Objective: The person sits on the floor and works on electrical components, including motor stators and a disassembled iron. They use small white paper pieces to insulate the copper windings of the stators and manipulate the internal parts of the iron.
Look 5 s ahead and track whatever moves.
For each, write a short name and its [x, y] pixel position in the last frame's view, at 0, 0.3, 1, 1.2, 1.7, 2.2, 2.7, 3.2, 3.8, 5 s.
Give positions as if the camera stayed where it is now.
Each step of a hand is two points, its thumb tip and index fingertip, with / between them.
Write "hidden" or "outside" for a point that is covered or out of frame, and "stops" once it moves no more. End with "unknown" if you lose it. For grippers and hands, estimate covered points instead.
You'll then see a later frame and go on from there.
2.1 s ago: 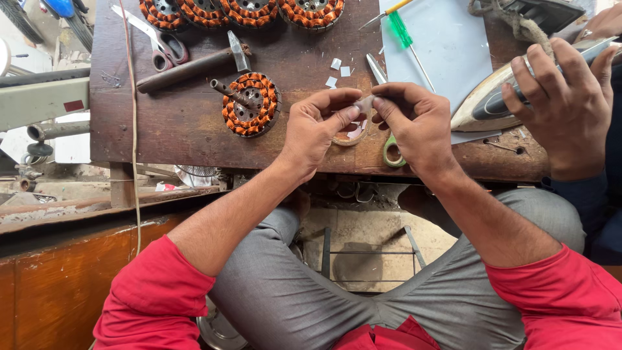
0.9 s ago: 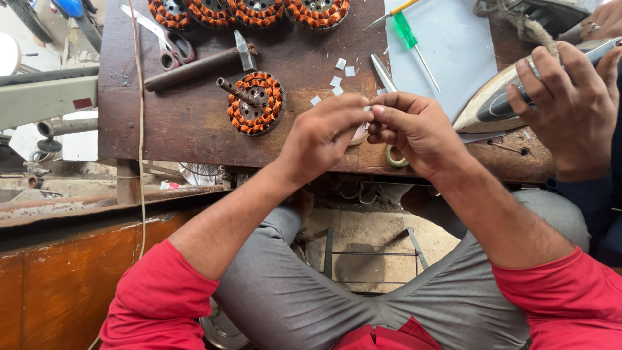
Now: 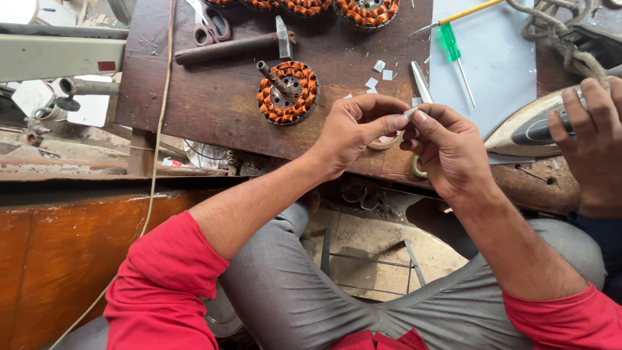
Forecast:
small white paper piece: hidden hidden hidden hidden hidden hidden hidden hidden [401, 98] [413, 113]
left hand: [402, 120]/[407, 108] [400, 118]/[404, 106] [402, 127]/[408, 116] [408, 128]/[413, 119] [390, 109]/[390, 108] [374, 133]/[378, 127] [379, 134]/[377, 126] [385, 129]/[379, 125] [398, 98]/[399, 93] [390, 106]/[394, 100]
right hand: [419, 115]/[414, 110] [420, 116]/[413, 111] [417, 125]/[412, 114] [419, 117]/[413, 110] [407, 122]/[403, 108] [409, 115]/[398, 109] [409, 123]/[404, 110] [406, 130]/[408, 121] [405, 100]/[399, 95] [416, 113]/[418, 102]

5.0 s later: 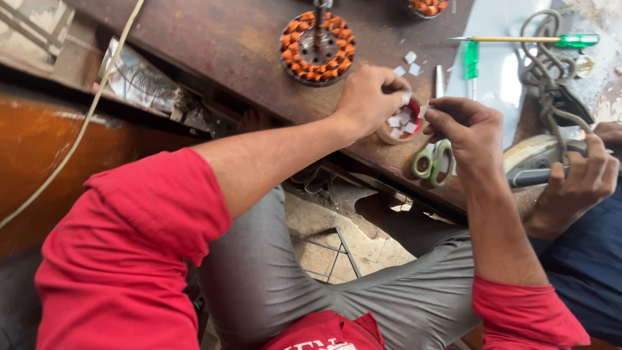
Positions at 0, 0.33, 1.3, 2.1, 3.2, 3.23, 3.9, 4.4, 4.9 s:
small white paper piece: [423, 112] [426, 113] [430, 114] [436, 112] [431, 114] [433, 114] [427, 122] [432, 115] [432, 117]
left hand: [402, 97]/[405, 94] [420, 115]/[426, 112] [426, 113]/[429, 110] [434, 106]/[428, 112] [428, 115]/[430, 112] [429, 116]/[433, 112] [436, 127]/[447, 106] [430, 115]/[432, 108] [431, 117]/[433, 112]
right hand: [427, 112]/[429, 102] [433, 114]/[431, 105] [437, 116]/[439, 105] [425, 123]/[440, 117] [431, 122]/[439, 115] [432, 122]/[440, 114] [439, 125]/[428, 117] [443, 121]/[433, 112] [443, 121]/[430, 115]

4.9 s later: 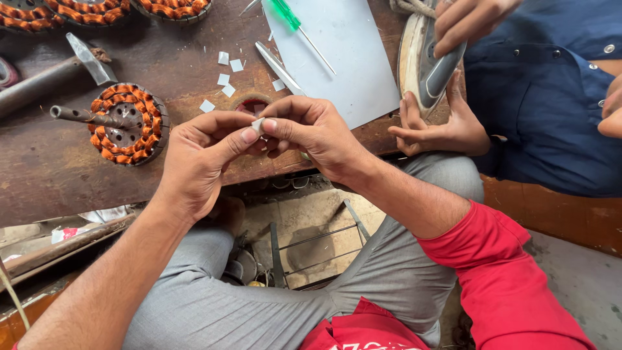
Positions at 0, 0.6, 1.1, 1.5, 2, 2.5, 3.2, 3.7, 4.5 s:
left hand: [252, 134]/[256, 121] [249, 128]/[253, 120] [249, 130]/[251, 117] [251, 135]/[252, 121] [249, 124]/[248, 114] [251, 117]/[240, 106] [210, 102]/[185, 80] [191, 99]/[169, 78] [181, 101]/[162, 80]
right hand: [270, 123]/[261, 120] [271, 121]/[258, 118] [267, 124]/[255, 119] [265, 128]/[256, 123] [264, 126]/[254, 110] [259, 123]/[250, 107] [262, 135]/[249, 117] [272, 139]/[266, 111] outside/[472, 7]

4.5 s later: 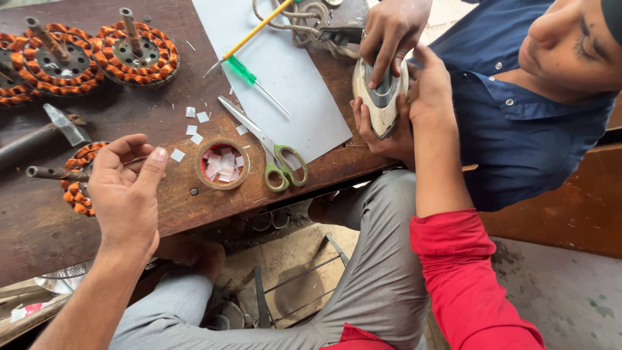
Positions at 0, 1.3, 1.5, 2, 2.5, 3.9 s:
clothes iron with cord: [380, 87] [265, 125] [243, 133] [239, 140] [248, 150] [277, 117]
left hand: [161, 155]/[143, 139] [248, 154]/[235, 132] [225, 155]/[208, 134] [221, 161]/[201, 134] [225, 165]/[216, 141] [265, 104]/[260, 83]
right hand: [420, 45]/[405, 52] [293, 128]/[303, 113] [295, 119]/[313, 71] [295, 102]/[297, 84] [303, 114]/[292, 67] [302, 147]/[317, 103]

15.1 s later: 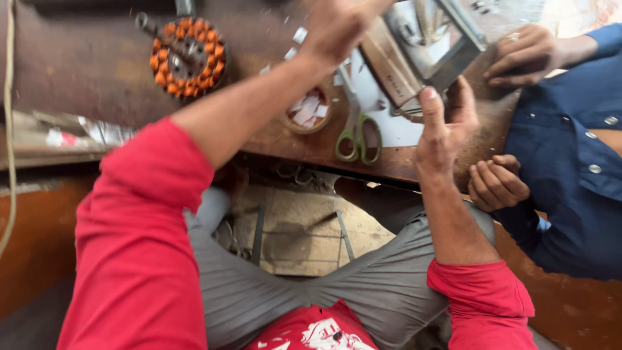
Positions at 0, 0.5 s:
clothes iron with cord: [420, 51] [438, 44]
right hand: [430, 90]/[443, 68] [462, 104]/[470, 74]

